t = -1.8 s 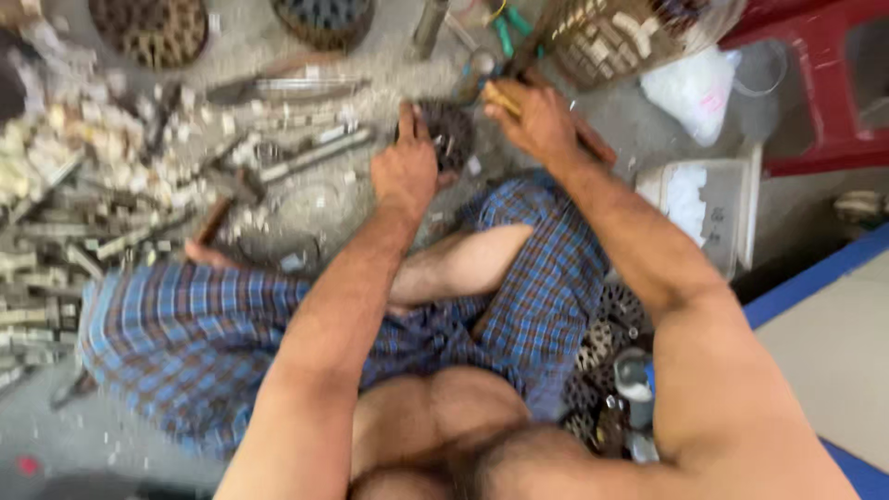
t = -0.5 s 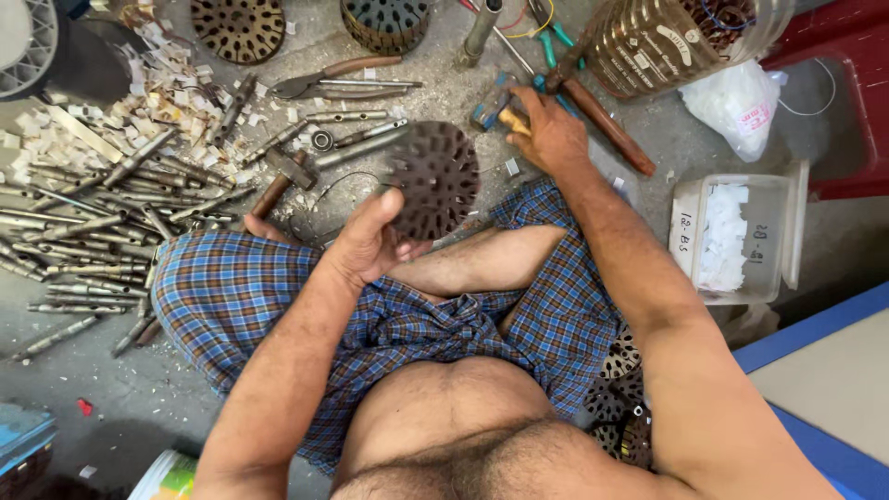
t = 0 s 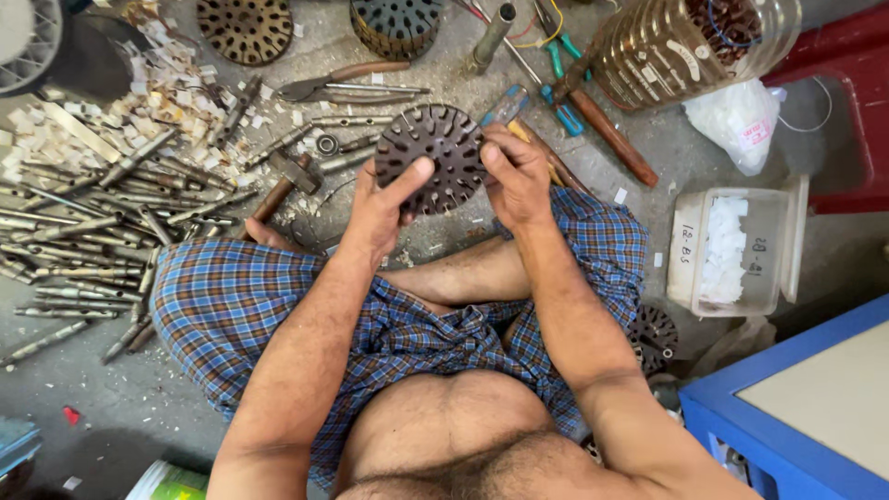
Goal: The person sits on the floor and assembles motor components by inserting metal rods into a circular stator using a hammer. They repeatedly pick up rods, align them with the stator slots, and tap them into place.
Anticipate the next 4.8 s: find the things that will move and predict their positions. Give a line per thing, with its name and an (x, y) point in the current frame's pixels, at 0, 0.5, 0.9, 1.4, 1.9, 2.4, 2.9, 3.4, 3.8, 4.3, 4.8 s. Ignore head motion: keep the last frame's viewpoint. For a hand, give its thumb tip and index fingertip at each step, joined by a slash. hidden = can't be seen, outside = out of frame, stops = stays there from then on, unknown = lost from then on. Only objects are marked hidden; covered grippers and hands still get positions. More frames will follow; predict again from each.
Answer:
round slotted metal stator: (432, 158) (424, 150) (428, 153) (426, 152) (429, 152) (438, 136) (460, 120) (424, 167) (430, 172) (444, 159) (437, 150)
steel shaft rod: hidden hidden hidden hidden hidden (374, 149) (383, 158) (394, 128) (416, 132) (414, 168) (408, 169)
left hand: (424, 165)/(420, 159) (421, 151)/(413, 145) (424, 149)/(417, 137) (388, 131)/(402, 146) (428, 154)/(413, 142) (404, 135)/(401, 148) (352, 121)/(385, 109) (395, 138)/(384, 109) (406, 154)/(401, 138) (425, 175)/(420, 163) (427, 164)/(420, 152)
right hand: (488, 156)/(478, 142) (475, 151)/(476, 128) (472, 147)/(470, 136) (466, 139)/(462, 137) (464, 143)/(460, 131) (467, 149)/(472, 104) (483, 141)/(499, 108) (457, 176)/(445, 166) (455, 170)/(465, 150) (468, 150)/(476, 136) (459, 148)/(471, 131)

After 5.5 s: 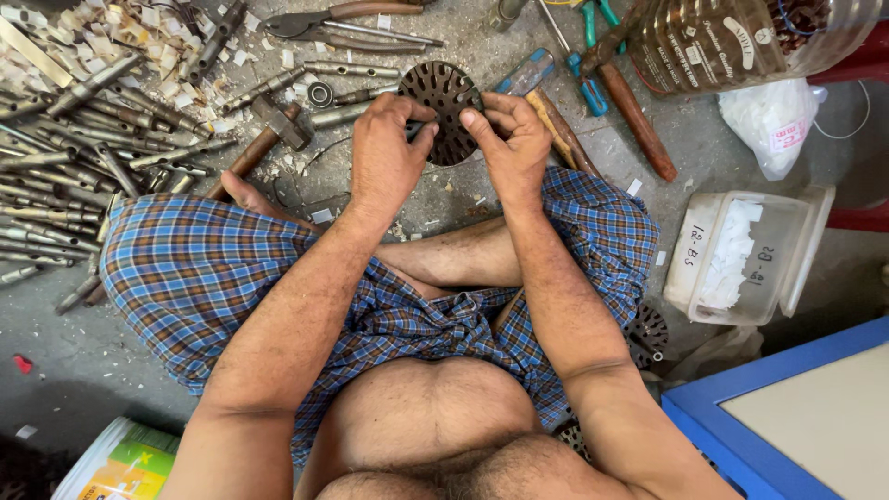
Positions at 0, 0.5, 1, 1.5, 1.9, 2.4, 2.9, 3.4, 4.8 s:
round slotted metal stator: (439, 112) (454, 109) (467, 112) (468, 109) (471, 100) (468, 98) (466, 99) (461, 98) (466, 85)
steel shaft rod: (413, 129) (420, 131) (422, 194) (412, 182) stops
steel shaft rod: (218, 39) (218, 39) (218, 39) (220, 40) (270, 28) (431, 103) (439, 99) (438, 105) (401, 45)
left hand: (432, 130)/(427, 117) (428, 140)/(424, 129) (404, 168)/(403, 159) (198, 66)/(181, 45) (275, 39)/(244, 19) (456, 118)/(435, 94) (457, 118)/(436, 94) (458, 123)/(444, 98) (436, 75)/(417, 53)
right hand: (467, 114)/(486, 98) (482, 109)/(497, 94) (502, 105)/(515, 93) (505, 106)/(519, 94) (509, 102)/(525, 88) (507, 98)/(516, 87) (505, 101)/(514, 88) (505, 104)/(513, 90) (512, 91)/(519, 73)

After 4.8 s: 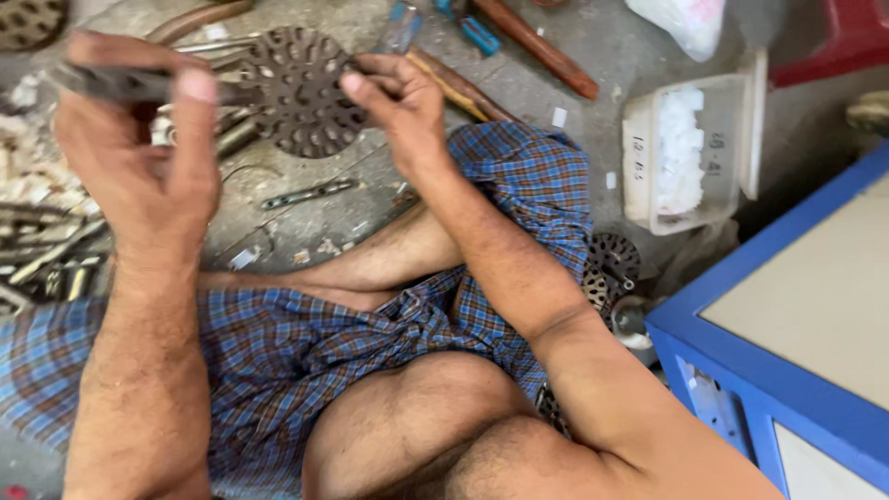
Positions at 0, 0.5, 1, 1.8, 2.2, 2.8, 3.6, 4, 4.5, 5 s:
round slotted metal stator: (304, 92) (294, 162) (240, 160) (235, 165) (239, 164) (251, 160) (241, 168) (239, 165) (231, 159) (230, 158)
steel shaft rod: (146, 85) (201, 187) (159, 200) (138, 177) (144, 174) (180, 186) (183, 203) (177, 184) (167, 179) (165, 180)
small white paper piece: hidden hidden hidden hidden hidden (263, 172) hidden hidden (248, 159) (241, 161)
left hand: (203, 104)/(176, 86) (246, 169)/(256, 187) (194, 170)/(219, 188) (188, 166)/(204, 167) (173, 159)/(209, 154) (214, 163)/(240, 164) (224, 178)/(242, 174) (212, 173)/(235, 160) (196, 169)/(223, 150) (191, 170)/(223, 152)
right hand: (352, 84)/(358, 62) (367, 121)/(356, 107) (442, 114)/(444, 113) (403, 133)/(401, 113) (388, 136)/(389, 120) (273, 186)/(270, 175) (270, 176)/(262, 166) (263, 173)/(252, 160) (255, 176)/(248, 147) (251, 167)/(241, 149)

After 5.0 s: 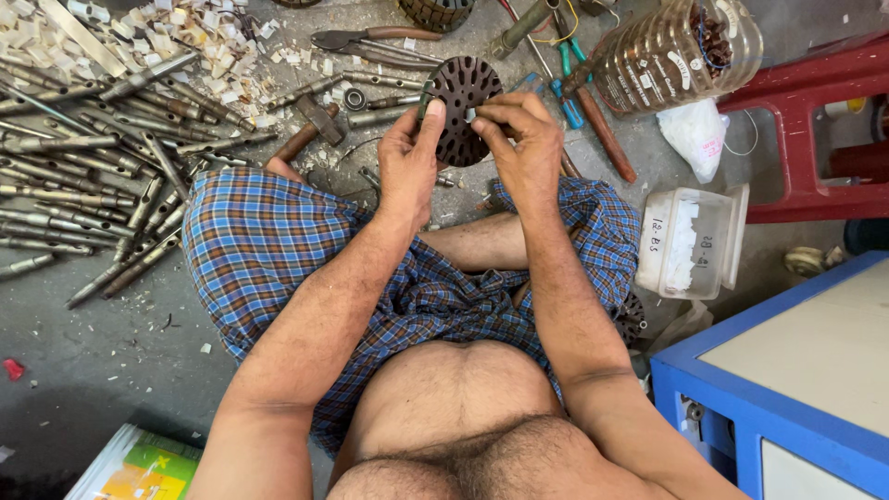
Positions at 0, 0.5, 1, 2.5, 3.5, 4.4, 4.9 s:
round slotted metal stator: (463, 111) (459, 109) (434, 95) (447, 105) (432, 117) (428, 77) (534, 83)
steel shaft rod: (422, 107) (419, 109) hidden (484, 116) (471, 126) (432, 53) (544, 64)
hollow metal pipe: (522, 29) (522, 29) (522, 29) (522, 29) (522, 29) (521, 53) hidden
left hand: (435, 108)/(451, 106) (432, 111)/(447, 110) (384, 91)/(400, 90) (411, 93)/(428, 93) (407, 101)/(423, 105) (387, 56)/(392, 53) (499, 55)/(504, 52)
right hand: (474, 122)/(478, 106) (470, 122)/(475, 108) (484, 135)/(490, 129) (470, 123)/(498, 101) (454, 129)/(481, 113) (509, 60)/(532, 41) (548, 122)/(555, 81)

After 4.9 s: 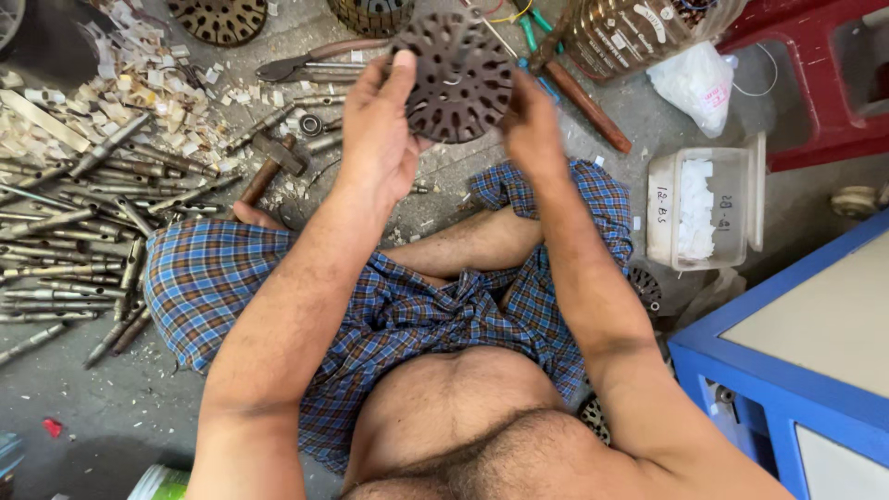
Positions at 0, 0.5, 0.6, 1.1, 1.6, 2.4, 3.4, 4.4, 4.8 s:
round slotted metal stator: (451, 78) (471, 91) (465, 95) (460, 97) (468, 111) (469, 102) (458, 96) (472, 173) (467, 175)
blue-headed hammer with wooden handle: (490, 118) (490, 118) (490, 118) (490, 118) (514, 110) (607, 34) (534, 125) (570, 147) (570, 147)
steel shaft rod: (457, 56) (494, 71) (485, 71) (471, 78) (478, 69) (482, 71) (458, 61) (452, 164) (443, 169)
left hand: (403, 57)/(414, 51) (430, 67)/(442, 63) (427, 70)/(438, 65) (426, 69)/(407, 32) (499, 82)/(491, 61) (496, 87)/(482, 68) (472, 69)/(459, 53) (335, 46)/(374, 140) (348, 50)/(375, 133)
right hand: (495, 110)/(493, 66) (513, 95)/(512, 66) (508, 97)/(508, 68) (511, 103)/(512, 78) (509, 124)/(513, 95) (567, 64)/(584, 1) (525, 128)/(525, 101) (484, 227)/(492, 100) (424, 244)/(516, 106)

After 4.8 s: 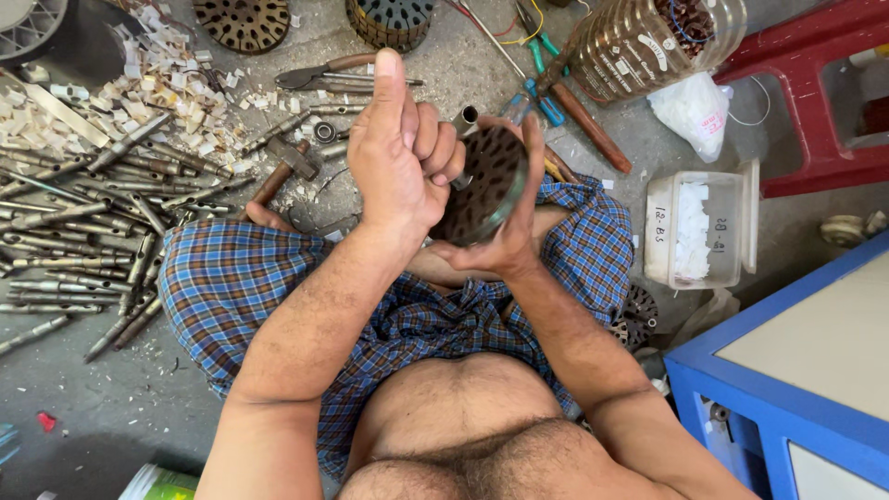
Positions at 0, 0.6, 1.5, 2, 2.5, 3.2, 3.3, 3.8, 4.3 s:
round slotted metal stator: (479, 186) (477, 194) (518, 189) (521, 174) (500, 162) (487, 149) (486, 148) (489, 149) (495, 145)
steel shaft rod: (457, 179) (458, 185) (484, 166) (503, 208) (511, 200) (465, 198) (465, 197) (486, 178) (501, 191)
left hand: (376, 65)/(395, 143) (389, 66)/(401, 148) (453, 80)/(484, 91) (496, 124)/(499, 138) (477, 110)/(473, 127) (447, 101)/(447, 108) (445, 100)/(446, 106) (449, 90)/(448, 107) (435, 85)/(464, 103)
right hand: (435, 250)/(529, 124) (464, 247)/(508, 126) (550, 247)/(538, 139) (596, 199)/(532, 158) (576, 172)/(524, 140) (554, 178)/(518, 152) (553, 175)/(516, 149) (566, 162)/(529, 125) (564, 164)/(549, 114)

